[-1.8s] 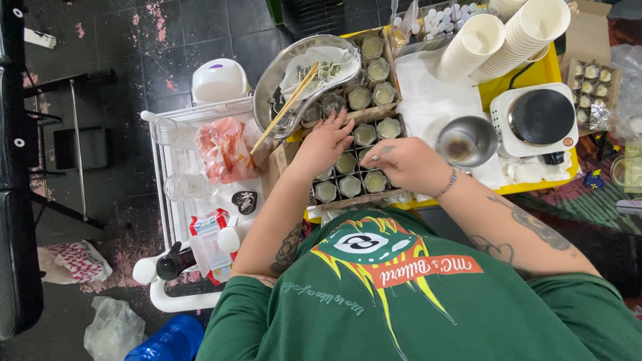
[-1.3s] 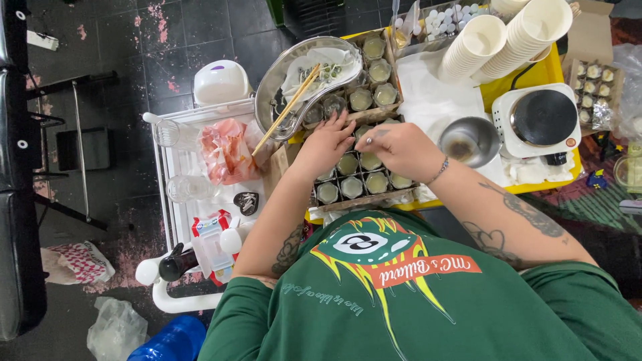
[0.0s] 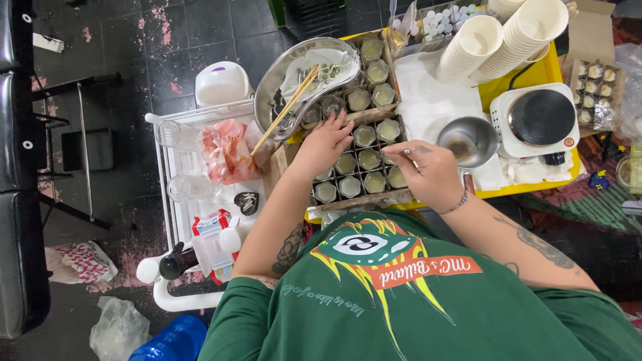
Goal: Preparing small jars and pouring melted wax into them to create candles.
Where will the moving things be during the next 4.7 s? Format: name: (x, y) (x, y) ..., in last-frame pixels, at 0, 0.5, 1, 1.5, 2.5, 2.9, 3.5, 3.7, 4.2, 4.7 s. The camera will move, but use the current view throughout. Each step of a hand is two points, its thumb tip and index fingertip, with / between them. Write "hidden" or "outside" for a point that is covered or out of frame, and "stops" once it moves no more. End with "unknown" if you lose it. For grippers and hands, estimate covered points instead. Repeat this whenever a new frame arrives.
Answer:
thin small stick: (387, 153) (405, 145) (410, 136) (384, 127) (351, 130) (350, 134) (358, 122) (367, 115) (369, 121) (375, 131)
left hand: (350, 140)/(352, 123) (350, 141)/(353, 122) (351, 150)/(352, 130) (350, 152)/(350, 131) (351, 156)/(349, 133) (351, 157)/(351, 131) (351, 152)/(348, 135) (350, 151)/(349, 134) (357, 159)/(349, 135) (357, 162)/(349, 135)
right hand: (393, 156)/(389, 152) (410, 145)/(408, 139) (418, 131)/(415, 126) (389, 128)/(385, 125) (361, 130)/(351, 128) (358, 134)/(353, 133) (369, 121)/(361, 120) (378, 113)/(372, 113) (378, 120)/(372, 118) (382, 132)/(379, 129)

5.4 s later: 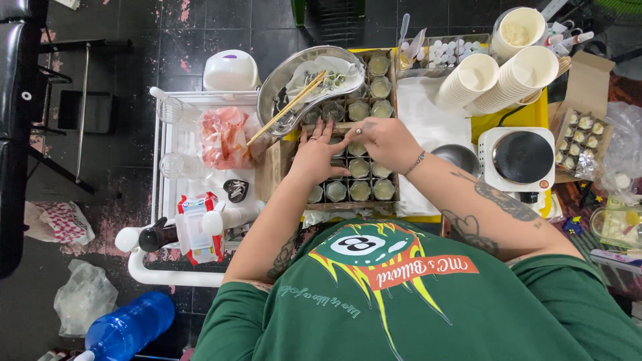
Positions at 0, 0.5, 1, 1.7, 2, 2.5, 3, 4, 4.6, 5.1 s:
thin small stick: (349, 138) (353, 118) (356, 120) (346, 138) (351, 133) (358, 142) (374, 135) (344, 147) stops
left hand: (348, 177)/(351, 139) (349, 177)/(349, 139) (349, 175)/(350, 138) (348, 174)/(348, 140) (347, 174)/(348, 140) (348, 174)/(350, 139) (342, 161)/(346, 135) (344, 180)/(329, 131) (339, 183)/(330, 130) (339, 183)/(330, 131)
right hand: (365, 142)/(349, 139) (358, 117)/(357, 114) (361, 120)/(361, 117) (353, 139)/(349, 136) (361, 133)/(354, 130) (372, 144)/(361, 141) (382, 136)/(378, 132) (354, 148)/(346, 146) (351, 142)/(344, 138) (352, 148)/(342, 145)

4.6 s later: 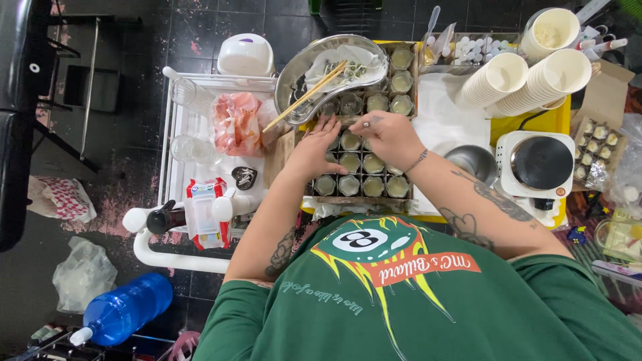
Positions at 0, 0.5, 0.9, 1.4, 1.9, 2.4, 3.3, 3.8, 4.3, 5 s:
thin small stick: (352, 131) (349, 135) (347, 130) (342, 136) (336, 133) (344, 122) (362, 137) (348, 146) (347, 136) (362, 146)
left hand: (343, 175)/(338, 121) (344, 175)/(338, 121) (345, 174)/(340, 123) (343, 171)/(339, 123) (344, 171)/(344, 121) (342, 172)/(339, 124) (343, 171)/(338, 124) (345, 166)/(339, 123) (343, 169)/(337, 124) (333, 151)/(336, 125)
right hand: (361, 133)/(354, 129) (361, 139)/(352, 135) (356, 131)/(349, 129) (352, 139)/(344, 134) (343, 136)/(341, 132) (353, 120)/(350, 117) (370, 141)/(364, 135) (358, 150)/(349, 146) (358, 140)/(350, 134) (372, 149)/(365, 144)

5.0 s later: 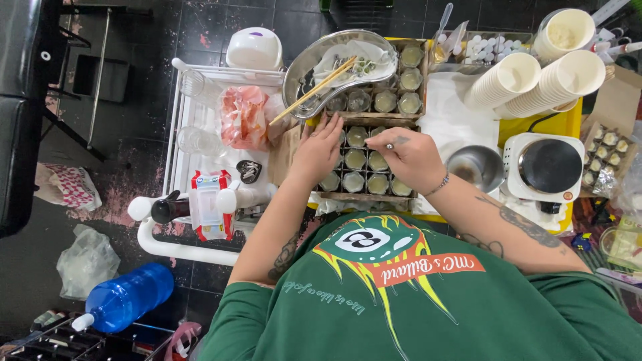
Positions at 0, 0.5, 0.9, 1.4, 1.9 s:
thin small stick: (367, 143) (363, 169) (356, 171) (351, 159) (352, 147)
left hand: (338, 147)/(341, 122) (343, 177)/(337, 154) (350, 185)/(328, 153) (352, 187)/(321, 151) (353, 186)/(320, 150)
right hand: (377, 147)/(370, 141) (374, 172)/(367, 167) (370, 175)/(361, 171) (361, 161)/(355, 158) (360, 148)/(355, 146)

